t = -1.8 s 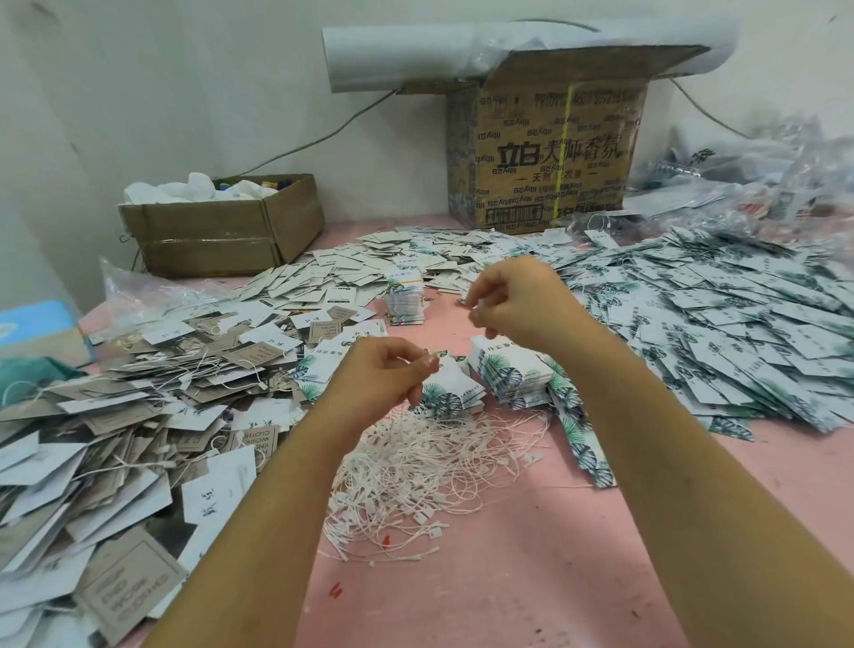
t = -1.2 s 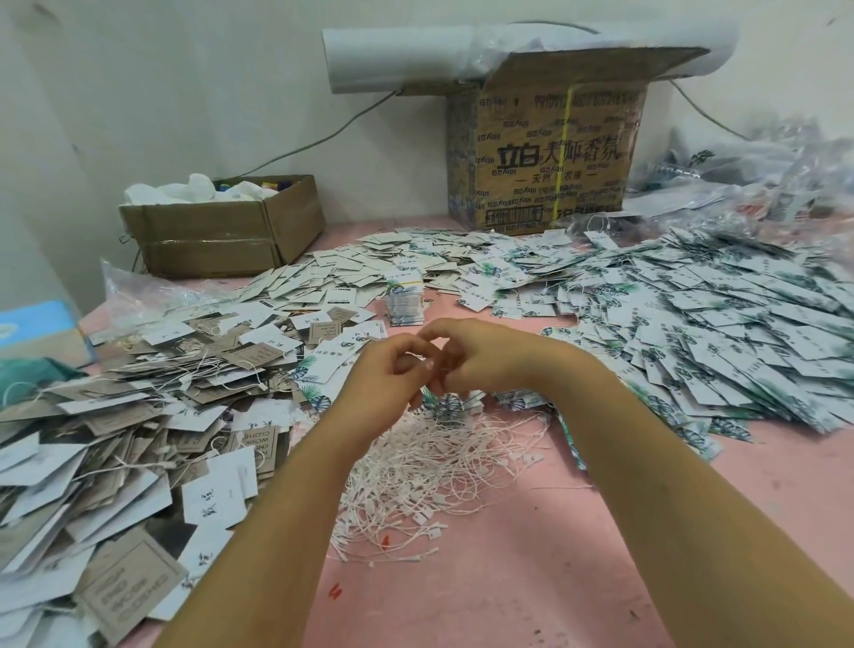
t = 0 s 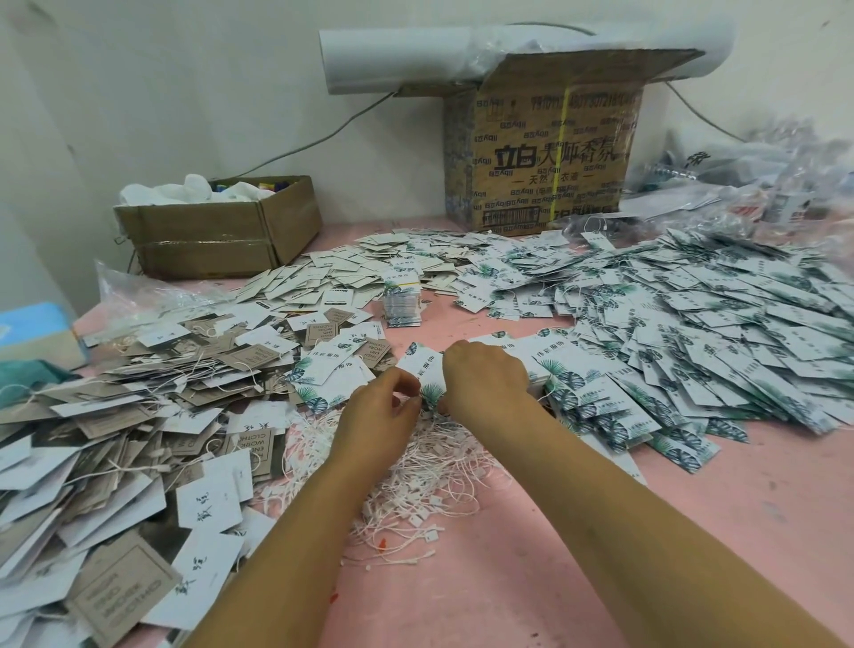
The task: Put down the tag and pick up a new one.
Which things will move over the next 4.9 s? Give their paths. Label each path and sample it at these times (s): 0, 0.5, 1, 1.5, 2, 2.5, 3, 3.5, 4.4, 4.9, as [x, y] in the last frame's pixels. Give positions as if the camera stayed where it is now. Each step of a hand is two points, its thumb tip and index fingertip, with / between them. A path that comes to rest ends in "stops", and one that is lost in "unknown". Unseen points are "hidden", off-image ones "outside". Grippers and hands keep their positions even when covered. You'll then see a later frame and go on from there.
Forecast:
white leaf-print tag: [424, 370] [433, 365] [442, 360] [412, 344] [435, 378] [429, 388] [427, 394] [403, 373] [434, 398] [432, 410]
white leaf-print tag: [516, 351] hidden hidden hidden [498, 352] [486, 351] [480, 352] [458, 357] [418, 367] [430, 373]
left hand: [414, 393]/[422, 388] [414, 376]/[404, 356] [419, 388]/[424, 372] [411, 357]/[405, 370] [420, 386]/[427, 366] [413, 383]/[414, 364] [408, 394]/[407, 346] [395, 345]/[410, 356] [410, 354]/[396, 343] [420, 350]/[417, 339]
right hand: [454, 390]/[459, 360] [464, 366]/[475, 364] [468, 346]/[484, 358] [439, 341]/[466, 360] [485, 369]/[531, 354] [480, 372]/[514, 358] [498, 347]/[508, 347] [409, 356]/[409, 352] [429, 326]/[421, 330] [429, 306]/[409, 301]

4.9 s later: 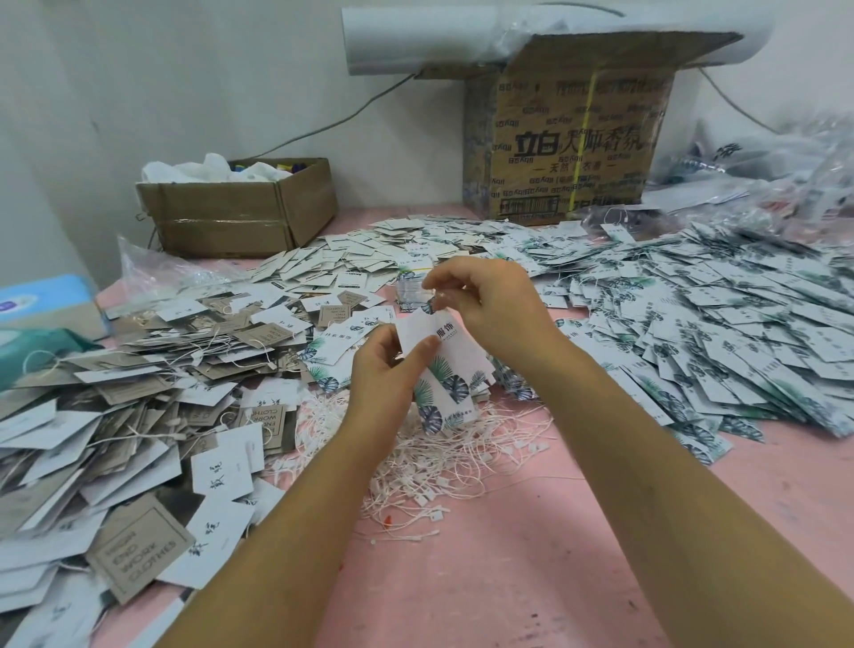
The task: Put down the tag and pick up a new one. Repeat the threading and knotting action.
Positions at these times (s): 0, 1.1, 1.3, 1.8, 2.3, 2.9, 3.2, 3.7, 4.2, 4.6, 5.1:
white leaf-print tag: [442, 393] [436, 393] [447, 376] [441, 376] [416, 369] [426, 376] [429, 379] [438, 380] [439, 385] [437, 386] [435, 393]
white leaf-print tag: [442, 355] [440, 361] [452, 359] [445, 368] [417, 364] [430, 372] [433, 375] [439, 378] [442, 383] [439, 385] [438, 390]
white tag string: [432, 301] [433, 309] [429, 310] [413, 319] [440, 319] [435, 297] [435, 286] [437, 281] [437, 275] [436, 279] [436, 284]
left hand: [432, 334]/[429, 323] [439, 335]/[432, 316] [426, 325]/[434, 318] [412, 325]/[418, 324] [368, 315]/[372, 309] [400, 294]/[398, 277] [414, 275]/[414, 263] [442, 269]/[420, 255] [433, 266]/[406, 251] [432, 269]/[403, 253] [437, 273]/[410, 255]
right hand: [443, 290]/[423, 284] [429, 300]/[424, 302] [428, 297]/[426, 300] [413, 313]/[418, 325] [476, 312]/[489, 331] [478, 266]/[481, 277] [473, 275]/[455, 266] [448, 263]/[448, 259] [449, 261]/[445, 235] [443, 264]/[441, 257] [440, 266]/[437, 267]

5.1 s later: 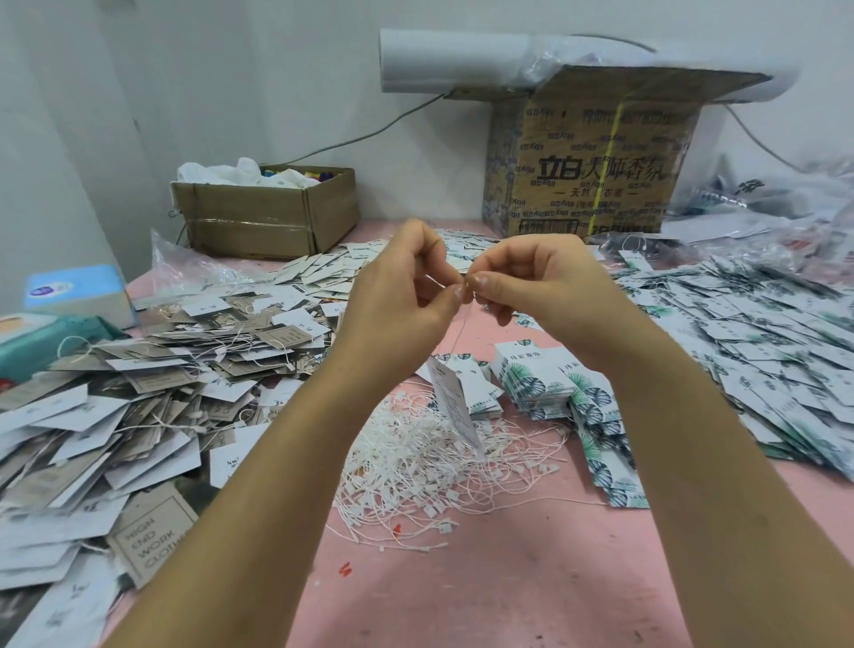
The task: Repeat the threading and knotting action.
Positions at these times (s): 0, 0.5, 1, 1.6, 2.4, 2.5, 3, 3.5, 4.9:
white leaf-print tag: [455, 406] [455, 404] [456, 402] [458, 407] [474, 385] [475, 384] [459, 359] [444, 313] [454, 330]
white leaf-print tag: [458, 404] [458, 402] [459, 401] [462, 406] [495, 392] [492, 391] [468, 355] [450, 308] [453, 302]
white tag string: [463, 301] [465, 301] [467, 301] [461, 307] [483, 299] [482, 297] [489, 275] [441, 277] hidden
left hand: [464, 290]/[442, 271] [462, 290]/[442, 273] [467, 287]/[443, 272] [474, 278]/[447, 277] [478, 363]/[457, 351] [488, 371]/[455, 346] [460, 330]/[461, 339] [411, 280]/[409, 265] [422, 253]/[416, 276]
right hand: [468, 284]/[465, 284] [469, 281]/[469, 281] [468, 282]/[467, 286] [464, 278]/[466, 283] [495, 269]/[495, 266] [494, 266]/[494, 263] [510, 260]/[508, 258] [459, 285]/[451, 289] [445, 294]/[448, 287]

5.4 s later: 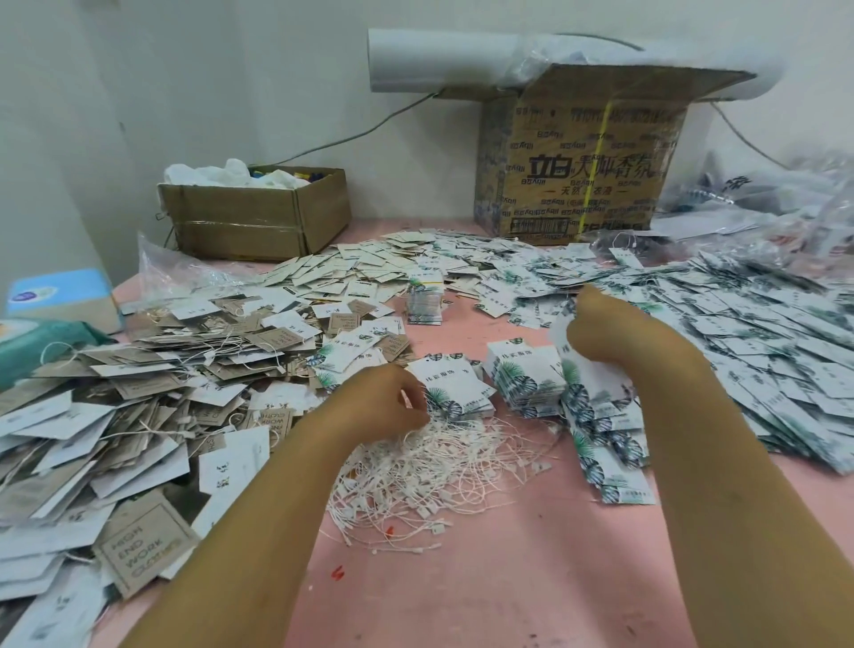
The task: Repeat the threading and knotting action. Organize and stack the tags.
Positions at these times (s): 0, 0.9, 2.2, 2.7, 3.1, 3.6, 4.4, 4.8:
white leaf-print tag: [596, 371] hidden hidden [602, 396] stops
white leaf-print tag: [591, 362] hidden hidden [595, 380] stops
white leaf-print tag: [448, 382] [448, 382] [448, 382] [439, 379] [434, 377] stops
white leaf-print tag: [523, 362] [523, 362] [523, 362] [523, 362] [523, 362] [516, 360] [506, 356] [504, 357]
white tag string: hidden [441, 376] [449, 356] hidden hidden hidden hidden hidden
left hand: [433, 411]/[427, 414] [447, 375]/[441, 380] [447, 350]/[439, 371] [433, 399]/[419, 416] [432, 390]/[420, 400] [398, 336]/[415, 353] [425, 376]/[424, 356] [421, 368]/[422, 348]
right hand: [582, 321]/[578, 299] [452, 352]/[447, 341] [473, 368]/[445, 332] [453, 421]/[460, 388] [448, 408]/[472, 402] [414, 362]/[431, 353] [500, 374]/[536, 362] [526, 346]/[541, 348]

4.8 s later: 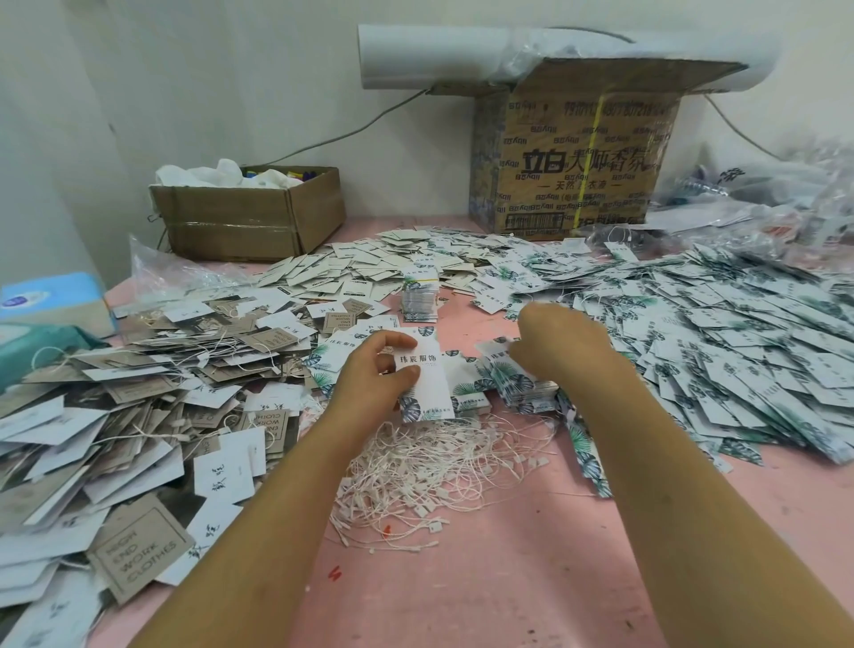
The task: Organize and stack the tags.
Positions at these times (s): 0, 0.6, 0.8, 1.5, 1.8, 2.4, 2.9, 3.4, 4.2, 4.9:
white leaf-print tag: [423, 378] [421, 374] [426, 375] [430, 377] [415, 365] [434, 383] [450, 397] [444, 398] [452, 384] [443, 381]
white leaf-print tag: [499, 353] [412, 320] [412, 326] [414, 344] [414, 351] [426, 353] [448, 363] [445, 365] [450, 364] [442, 373]
white tag string: hidden hidden hidden hidden hidden [455, 377] [451, 325] [445, 302] [439, 309] [427, 314]
left hand: [416, 366]/[417, 345] [399, 321]/[421, 337] [406, 340]/[413, 344] [408, 337]/[420, 345] [412, 325]/[415, 345] [420, 356]/[406, 318] [432, 348]/[423, 322] [430, 347]/[431, 325] [438, 349]/[441, 312] [428, 332]/[436, 316]
right hand: [521, 342]/[536, 343] [431, 327]/[435, 333] [510, 318]/[502, 324] [527, 303]/[518, 312] [414, 335]/[414, 324] [451, 387]/[462, 390] [449, 322]/[455, 337] [455, 316]/[451, 305] [444, 309]/[443, 300] [423, 317]/[432, 308]

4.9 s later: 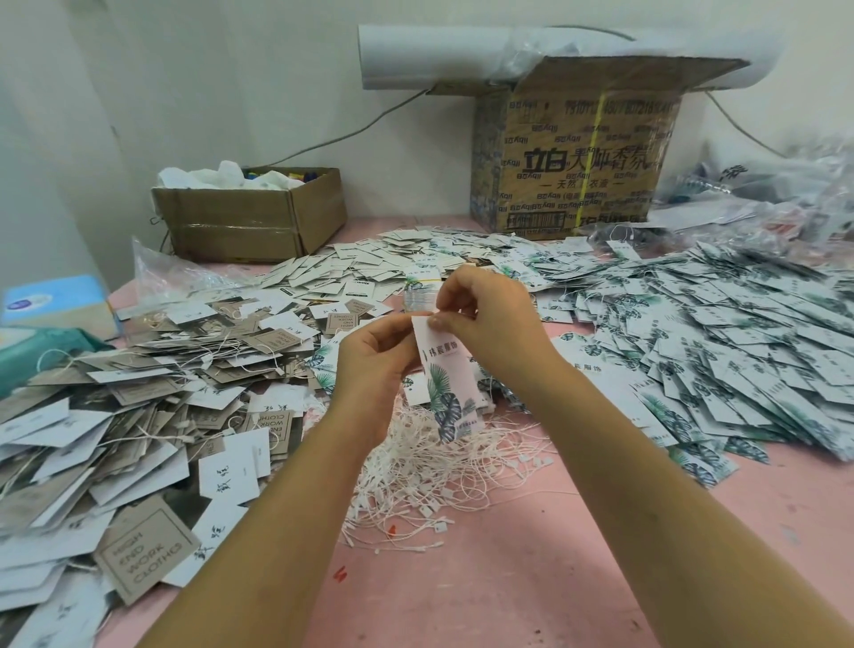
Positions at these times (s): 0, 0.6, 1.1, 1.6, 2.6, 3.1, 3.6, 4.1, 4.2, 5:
white leaf-print tag: [447, 381] [418, 346] [425, 377] [432, 374] [432, 383] [437, 386] [433, 383] [425, 380] [425, 380] [414, 383]
white leaf-print tag: [446, 373] [422, 345] [447, 372] [457, 364] [456, 363] [457, 366] [456, 366] [447, 378] [450, 378] [441, 371]
white tag string: [430, 314] [439, 319] [433, 325] [448, 297] [442, 305] [449, 312] [446, 305] [436, 313] [431, 318] [446, 295]
left hand: [432, 332]/[439, 316] [399, 315]/[392, 299] [378, 308]/[367, 293] [422, 324]/[412, 302] [443, 318]/[445, 310] [452, 323]/[457, 322] [450, 318]/[456, 318] [441, 318]/[433, 313] [447, 318]/[438, 308] [427, 339]/[425, 330]
right hand: [426, 317]/[435, 308] [452, 321]/[464, 332] [477, 325]/[492, 342] [474, 295]/[472, 287] [443, 293]/[445, 302] [444, 309]/[446, 314] [443, 308]/[452, 301] [427, 311]/[433, 320] [429, 308]/[436, 318] [459, 286]/[466, 291]

